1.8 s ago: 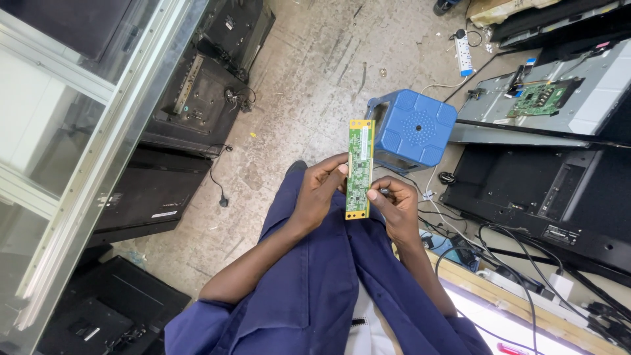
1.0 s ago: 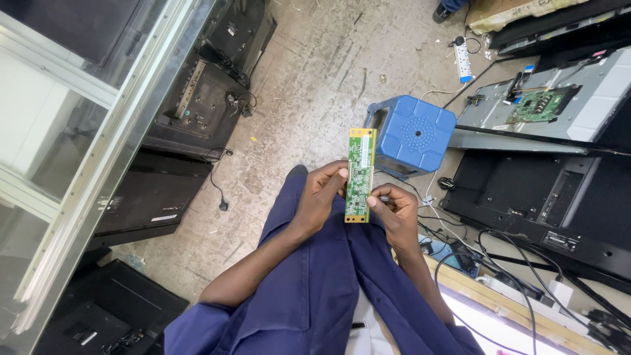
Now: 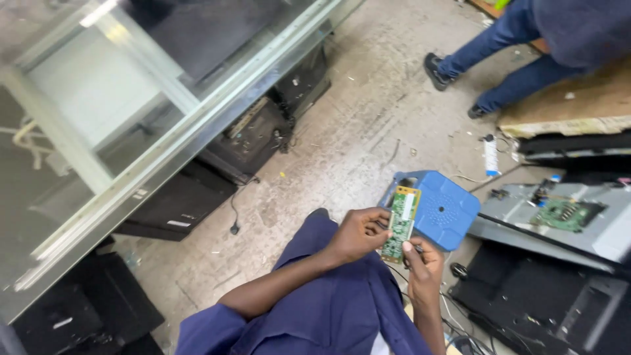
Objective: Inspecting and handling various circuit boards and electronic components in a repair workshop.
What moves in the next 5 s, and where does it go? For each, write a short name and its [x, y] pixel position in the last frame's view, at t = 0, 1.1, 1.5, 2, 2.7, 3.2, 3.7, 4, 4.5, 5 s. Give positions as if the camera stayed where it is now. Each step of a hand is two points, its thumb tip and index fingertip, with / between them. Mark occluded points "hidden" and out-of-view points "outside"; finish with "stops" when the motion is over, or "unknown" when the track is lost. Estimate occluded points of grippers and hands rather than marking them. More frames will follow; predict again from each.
narrow green circuit board with yellow ends: [400, 224] [399, 225] [399, 225] [399, 226] [396, 215] [352, 225] [369, 235] [392, 226] [408, 219] [427, 229]
left hand: [392, 232]/[398, 222] [391, 233]/[390, 226] [391, 236]/[393, 225] [393, 237]/[394, 225] [377, 246]/[370, 200] [331, 269]/[324, 234] [358, 262]/[353, 230] [379, 245]/[373, 209] [396, 219]/[398, 217] [425, 236]/[423, 235]
right hand: [406, 243]/[403, 247] [395, 235]/[395, 235] [396, 235]/[394, 236] [394, 236]/[394, 237] [410, 218]/[411, 220] [376, 213]/[381, 216] [380, 230]/[390, 241] [397, 229]/[405, 240] [408, 228]/[409, 234] [441, 235]/[439, 251]

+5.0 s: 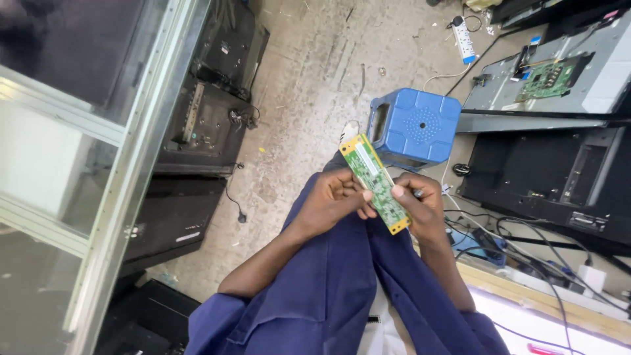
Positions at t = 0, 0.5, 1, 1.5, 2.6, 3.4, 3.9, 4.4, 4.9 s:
narrow green circuit board with yellow ends: [375, 184] [397, 219] [392, 227] [391, 230] [382, 218] stops
left hand: [373, 194]/[372, 192] [371, 218]/[375, 239] [362, 227]/[371, 248] [361, 229]/[370, 249] [347, 205]/[360, 232] stops
right hand: [389, 186]/[394, 201] [414, 213]/[429, 233] [413, 217]/[421, 237] [412, 221]/[415, 240] [418, 210]/[404, 228] [418, 213]/[405, 227] [418, 212]/[403, 224] stops

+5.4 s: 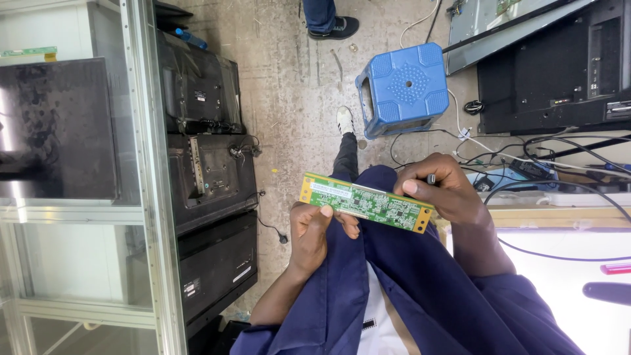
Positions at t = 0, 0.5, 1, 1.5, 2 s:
narrow green circuit board with yellow ends: [366, 203] [364, 203] [364, 195] [367, 183] [372, 176]
black charging cable: [431, 179] [432, 183] [429, 174] [429, 165] [431, 159]
left hand: [331, 207]/[355, 225] [331, 207]/[355, 225] [331, 197]/[355, 221] [337, 183]/[358, 201] [342, 176]/[362, 192]
right hand: [397, 184]/[392, 198] [401, 185]/[394, 198] [400, 179]/[396, 191] [397, 171]/[403, 183] [399, 162]/[405, 174]

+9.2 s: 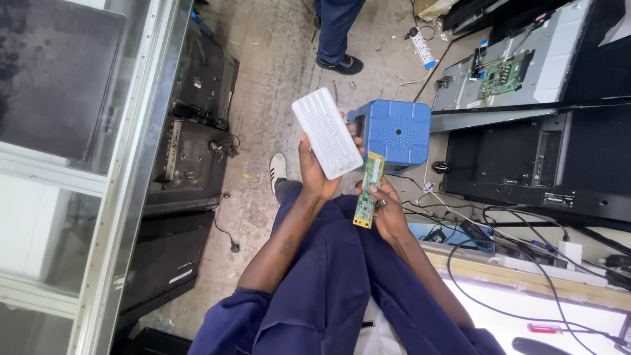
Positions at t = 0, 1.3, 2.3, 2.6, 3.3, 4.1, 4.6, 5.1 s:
narrow green circuit board with yellow ends: [370, 190] [437, 155] [431, 160] [433, 156] hidden hidden hidden [510, 219]
white power bank: [327, 133] [347, 156] [348, 158] [350, 158] [366, 150] [365, 138] [366, 140] [385, 134]
black charging cable: [406, 205] [436, 216] [433, 215] [399, 198] [431, 191] [388, 185] [389, 186] [446, 188]
left hand: [303, 132]/[342, 119] [341, 159]/[351, 137] [344, 163]/[343, 137] [345, 171]/[347, 137] [400, 159]/[359, 136] [375, 132]/[353, 125] [378, 136]/[353, 121] [394, 134]/[383, 114]
right hand: [371, 186]/[364, 174] [416, 151]/[439, 151] [407, 158]/[426, 156] [430, 153]/[451, 140] [376, 186]/[381, 177] [384, 185]/[386, 182] [387, 187]/[389, 184] [512, 216]/[514, 210]

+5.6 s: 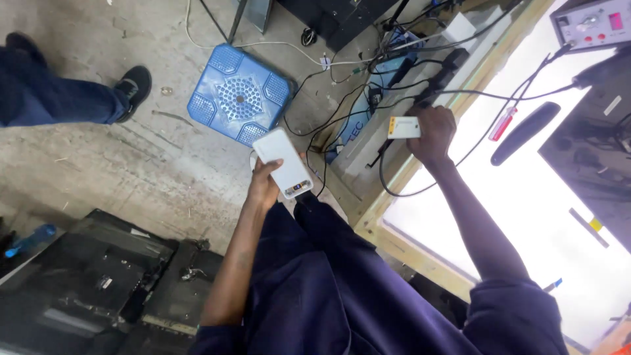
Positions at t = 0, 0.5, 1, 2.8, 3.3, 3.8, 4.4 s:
narrow green circuit board with yellow ends: [410, 127] [427, 143] [425, 153] [423, 133] [423, 123] [423, 108] [422, 234]
white power bank: [283, 164] [322, 86] [395, 73] [398, 72] hidden hidden hidden
black charging cable: [310, 148] [308, 121] [349, 74] [360, 50] [372, 60] hidden hidden
left hand: [288, 157]/[277, 138] [326, 85]/[325, 72] [391, 82]/[395, 68] [408, 54]/[432, 44] [354, 97]/[344, 67] [300, 219]/[309, 207] [288, 255]/[295, 239]
right hand: [411, 123]/[411, 117] [421, 131]/[422, 130] [426, 136]/[425, 139] [423, 120]/[422, 122] [425, 111]/[422, 111] [432, 105]/[431, 97] [421, 235]/[438, 228]

